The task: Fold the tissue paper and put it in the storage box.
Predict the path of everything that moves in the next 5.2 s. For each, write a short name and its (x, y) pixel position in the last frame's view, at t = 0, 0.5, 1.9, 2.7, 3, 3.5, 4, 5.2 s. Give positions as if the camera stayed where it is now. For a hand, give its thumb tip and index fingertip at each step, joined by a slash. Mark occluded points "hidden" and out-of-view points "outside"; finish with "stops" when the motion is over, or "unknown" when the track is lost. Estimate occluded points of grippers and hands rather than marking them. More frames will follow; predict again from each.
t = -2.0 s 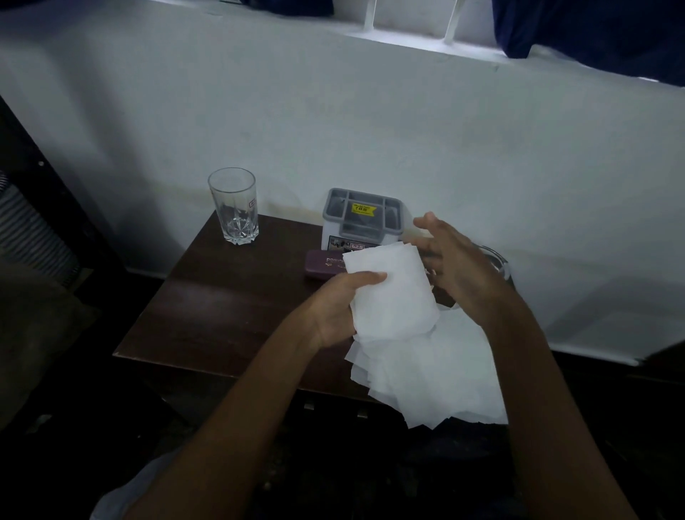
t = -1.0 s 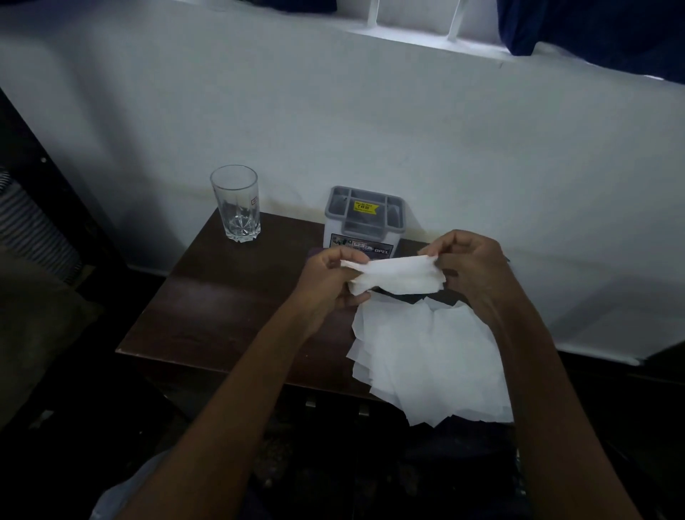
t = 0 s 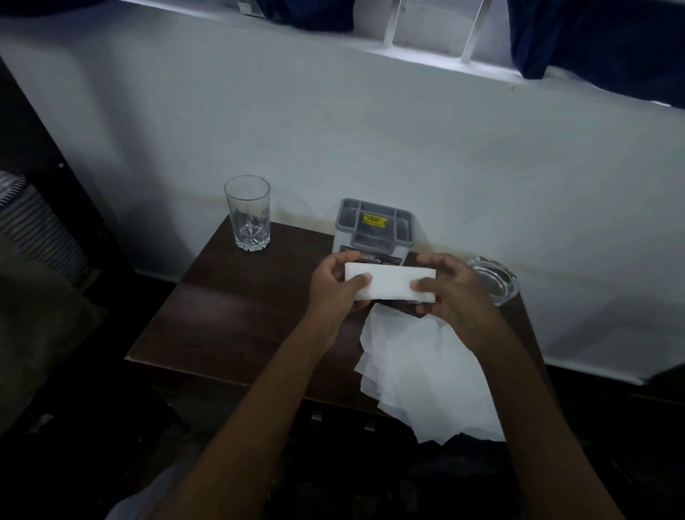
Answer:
white tissue bundle: (391, 282) (423, 220) (409, 223) stops
white tissue bundle: hidden hidden (390, 339) (416, 307) (395, 290) (381, 301) (330, 278) (375, 295)
left hand: (368, 274)/(359, 254) (341, 269)/(333, 256) (369, 291)/(375, 290) (405, 275)/(403, 272) (402, 286)/(406, 285) (375, 278)/(382, 282) (323, 261)/(330, 262) (349, 246)/(386, 265)
right hand: (410, 286)/(414, 263) (442, 213)/(445, 195) (409, 333)/(402, 327) (420, 279)/(419, 280) (415, 280)/(413, 282) (403, 281)/(402, 282) (372, 342)/(373, 347) (382, 262)/(377, 263)

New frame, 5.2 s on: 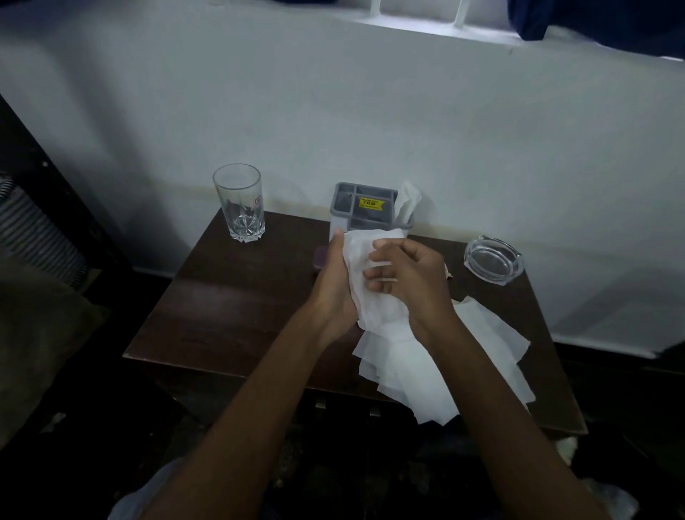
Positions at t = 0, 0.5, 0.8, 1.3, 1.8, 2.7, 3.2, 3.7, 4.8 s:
white tissue bundle: (372, 279) (336, 248) (334, 247) (343, 257) (371, 276) (335, 265) (342, 252) (397, 273) (413, 304)
left hand: (343, 228)/(382, 247) (320, 231)/(331, 232) (315, 226)/(326, 228) (328, 234)/(339, 238) (360, 241)/(392, 250) (323, 251)/(327, 251) (338, 246)/(344, 245) (372, 242)/(398, 245) (407, 286)/(415, 286)
right hand: (378, 244)/(373, 245) (401, 279)/(392, 283) (365, 311)/(361, 317) (418, 240)/(420, 242) (374, 243)/(373, 244) (389, 308)/(381, 312) (408, 245)/(409, 240) (422, 225)/(424, 225) (419, 288)/(407, 252)

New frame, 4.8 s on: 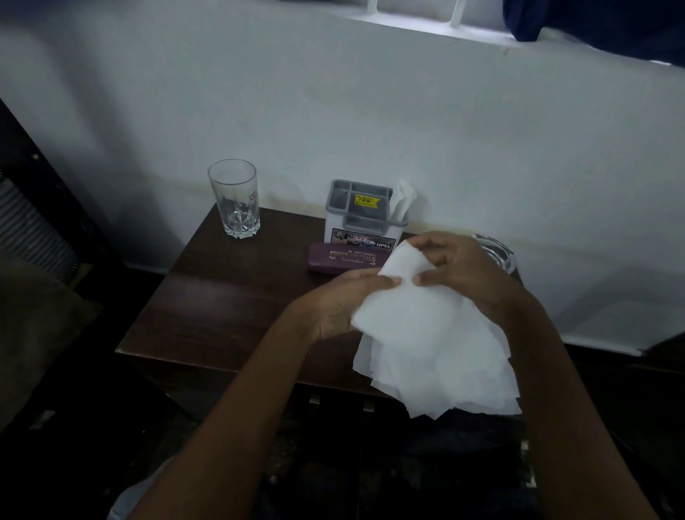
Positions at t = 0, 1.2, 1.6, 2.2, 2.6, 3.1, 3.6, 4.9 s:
white tissue bundle: (407, 300) (399, 263) (395, 260) (363, 170) (376, 182) stops
left hand: (402, 282)/(409, 282) (378, 269)/(371, 247) (367, 260)/(354, 237) (336, 250)/(337, 240) (340, 249)/(343, 243) (390, 278)/(397, 276) (425, 289)/(434, 288) (414, 286)/(415, 283)
right hand: (413, 285)/(402, 248) (435, 234)/(426, 231) (420, 252)/(421, 223) (382, 152)/(362, 125) (385, 180)/(394, 144) (501, 318)/(491, 320) (473, 306)/(466, 308) (512, 295)/(505, 301)

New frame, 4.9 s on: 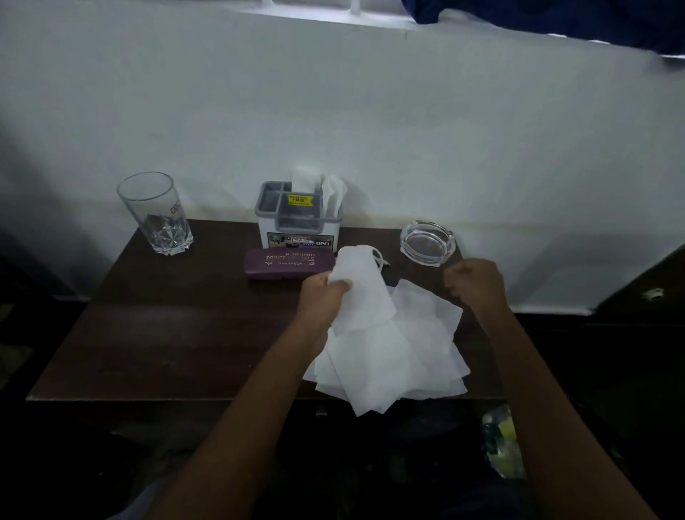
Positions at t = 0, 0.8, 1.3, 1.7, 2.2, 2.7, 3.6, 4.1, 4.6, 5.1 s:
white tissue bundle: (362, 287) (353, 282) (353, 259) (351, 265) (336, 265) (337, 267) (340, 261) (322, 261) (323, 263) (330, 255)
pile of white tissues: (394, 351) (394, 351) (394, 351) (394, 351) (394, 351) (394, 351) (394, 351) (394, 351) (387, 322) (383, 328)
left hand: (348, 282)/(351, 278) (339, 270)/(346, 271) (315, 242)/(351, 237) (335, 255)/(348, 254) (319, 253)/(324, 249) (322, 254)/(326, 252) (303, 239)/(342, 229) (312, 251)/(314, 248) (309, 253)/(312, 250) (315, 246)/(322, 245)
right hand: (450, 277)/(444, 283) (437, 220)/(444, 222) (385, 247)/(388, 249) (375, 255)/(380, 250) (415, 299)/(414, 300) (430, 219)/(438, 217) (375, 244)/(380, 245) (408, 296)/(403, 295) (412, 271)/(411, 261) (420, 227)/(414, 204)

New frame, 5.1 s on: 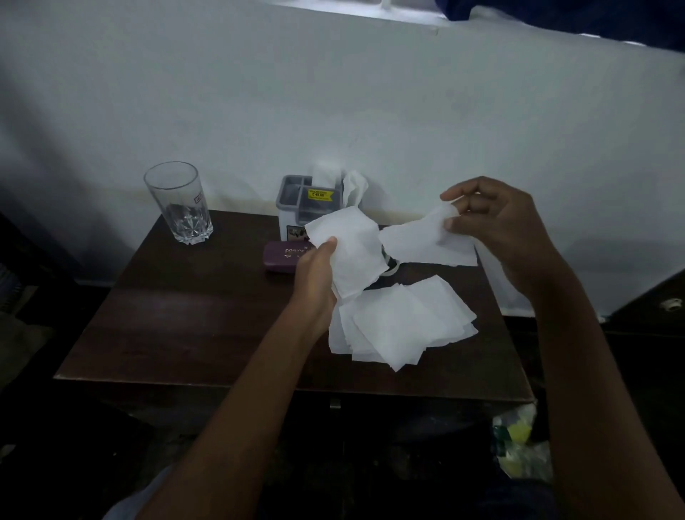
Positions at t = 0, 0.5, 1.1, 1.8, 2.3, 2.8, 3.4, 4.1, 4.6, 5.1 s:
white tissue bundle: (351, 250) (380, 257) (389, 274) (375, 254) (354, 249) (321, 244) (296, 186) (288, 186) stops
left hand: (337, 240)/(343, 240) (350, 240)/(370, 237) (384, 268)/(386, 255) (359, 265)/(354, 247) (316, 241)/(321, 242) (284, 246)/(278, 227) (243, 243)/(243, 226) (327, 260)/(335, 258) (345, 273)/(354, 273) (343, 277)/(353, 272)
right hand: (445, 225)/(441, 202) (397, 219)/(396, 195) (404, 223)/(411, 203) (389, 246)/(394, 213) (392, 236)/(371, 233) (349, 249)/(350, 230) (301, 181)/(308, 158) (440, 287)/(432, 289) (413, 300)/(413, 301) (405, 306)/(407, 298)

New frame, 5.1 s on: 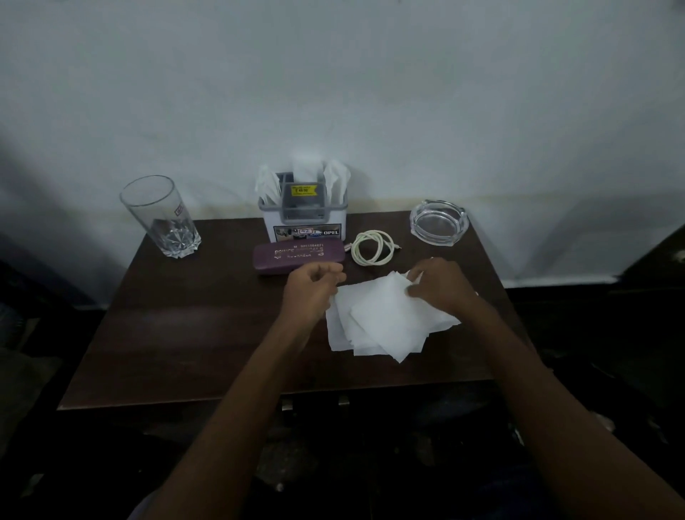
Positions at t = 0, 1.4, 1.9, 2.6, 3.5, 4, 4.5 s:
white tissue sheet: (392, 315) (330, 278) (332, 279) (329, 276) (335, 278) (348, 278) (340, 277)
white tissue sheet: hidden (439, 285) (437, 254) (445, 292) (437, 223) (365, 228) (357, 229)
left hand: (334, 272)/(344, 265) (313, 267)/(311, 260) (316, 267)/(313, 261) (312, 265)/(310, 255) (320, 259)/(323, 256) (332, 240)/(351, 232) (314, 243)/(334, 242)
right hand: (404, 293)/(406, 284) (447, 270)/(445, 266) (449, 230)/(444, 212) (437, 284)/(445, 273) (438, 202)/(456, 182) (378, 218)/(395, 213) (372, 210)/(388, 217)

